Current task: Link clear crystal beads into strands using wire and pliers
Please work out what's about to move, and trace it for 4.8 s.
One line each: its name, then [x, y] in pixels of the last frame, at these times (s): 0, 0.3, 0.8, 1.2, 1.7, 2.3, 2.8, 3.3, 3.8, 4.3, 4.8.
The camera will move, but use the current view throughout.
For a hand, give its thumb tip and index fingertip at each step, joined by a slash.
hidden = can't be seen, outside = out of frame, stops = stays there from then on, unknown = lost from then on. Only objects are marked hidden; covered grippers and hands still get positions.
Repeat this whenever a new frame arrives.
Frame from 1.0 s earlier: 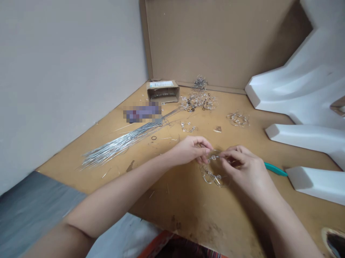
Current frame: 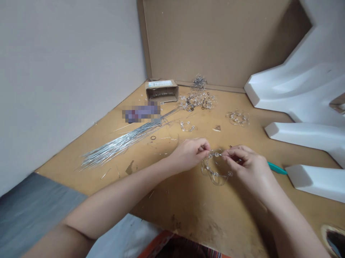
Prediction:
left hand: [207, 153]/[209, 154] [208, 152]/[208, 152] [209, 149]/[207, 150] [208, 148]/[208, 150] [209, 148]/[210, 147] [213, 147]/[215, 154] [212, 156]/[209, 159] [210, 145]/[214, 147] [215, 148]/[215, 148] [214, 148]/[215, 151] [209, 143]/[210, 146]

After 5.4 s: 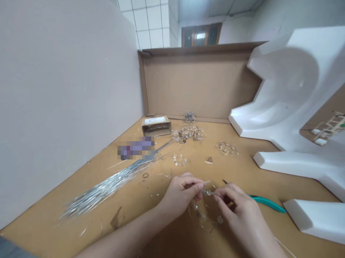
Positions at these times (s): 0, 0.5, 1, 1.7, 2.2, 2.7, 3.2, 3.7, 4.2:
wire ring with clear crystal beads: [207, 209] [206, 208] [210, 218] stops
left hand: [204, 185]/[207, 192] [203, 185]/[206, 196] [207, 190]/[209, 195] [209, 197]/[206, 206] [207, 196]/[204, 204] [206, 197]/[208, 199] [207, 199]/[209, 198] [205, 192]/[207, 198] [205, 196]/[207, 204]
right hand: [217, 194]/[216, 203] [214, 195]/[212, 203] [216, 197]/[215, 205] [219, 200]/[213, 203] [218, 199]/[211, 182] [217, 199]/[209, 189] [217, 199]/[209, 193] [218, 200]/[211, 199] [217, 200]/[210, 197]

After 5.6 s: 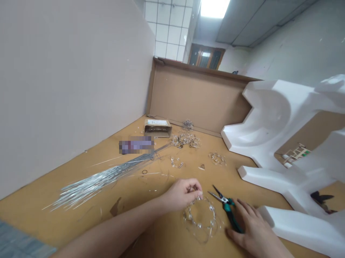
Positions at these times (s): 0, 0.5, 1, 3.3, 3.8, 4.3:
wire ring with clear crystal beads: [201, 217] [201, 220] [201, 225] [208, 218] [209, 213] [207, 217]
teal-handled needle-nose pliers: [229, 205] [236, 203] [241, 214] hidden hidden hidden
left hand: [202, 194]/[201, 196] [203, 197]/[204, 198] [204, 200]/[205, 200] [206, 200]/[205, 197] [202, 184]/[204, 193] [203, 190]/[204, 199]
right hand: [233, 223]/[233, 198] [243, 208]/[240, 205] [261, 227]/[240, 210] unknown

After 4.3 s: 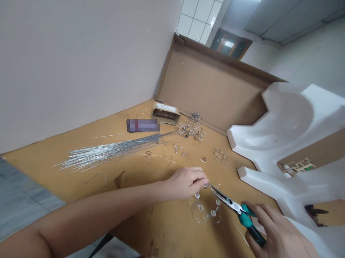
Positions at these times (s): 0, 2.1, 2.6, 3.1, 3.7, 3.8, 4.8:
wire ring with clear crystal beads: [205, 204] [206, 210] [205, 208] [207, 192] [199, 197] [198, 198] [195, 200]
teal-handled needle-nose pliers: hidden hidden hidden hidden [216, 189] [215, 189] [224, 187]
left hand: [206, 181]/[204, 189] [209, 185]/[206, 192] [209, 185]/[206, 193] [204, 173]/[202, 181] [204, 176]/[202, 182] [204, 177]/[202, 182] [200, 179]/[202, 180]

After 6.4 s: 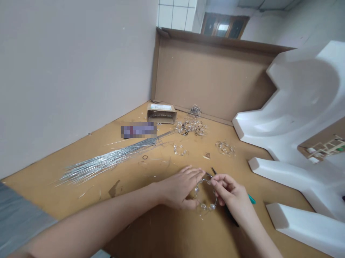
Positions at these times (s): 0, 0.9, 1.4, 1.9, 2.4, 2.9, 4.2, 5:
wire ring with clear crystal beads: [206, 196] [200, 194] [198, 192] [199, 187] [202, 188] [196, 179] [197, 178] [197, 177]
left hand: [198, 204]/[207, 175] [205, 207]/[207, 184] [201, 191]/[200, 182] [204, 191]/[203, 169] [200, 196]/[209, 174] [189, 189]/[197, 174] [192, 185]/[193, 167] [190, 171]/[191, 165]
right hand: [212, 179]/[212, 183] [201, 201]/[201, 174] [200, 199]/[199, 175] [201, 194]/[206, 169] [208, 194]/[204, 169] [211, 181]/[210, 173] [219, 176]/[210, 177] [213, 185]/[211, 174]

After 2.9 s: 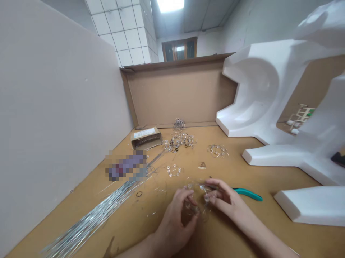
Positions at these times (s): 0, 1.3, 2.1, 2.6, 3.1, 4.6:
wire ring with clear crystal beads: [196, 201] [195, 200] [195, 198] [193, 210] [195, 214] [199, 205]
left hand: [193, 214]/[194, 195] [194, 209]/[188, 188] [186, 194]/[186, 187] [186, 192]/[194, 198] [192, 197]/[198, 204] [197, 227]/[200, 207]
right hand: [211, 196]/[208, 186] [215, 189]/[208, 192] [213, 201]/[207, 189] [213, 194]/[207, 193] [209, 201]/[206, 200] [208, 218]/[199, 189]

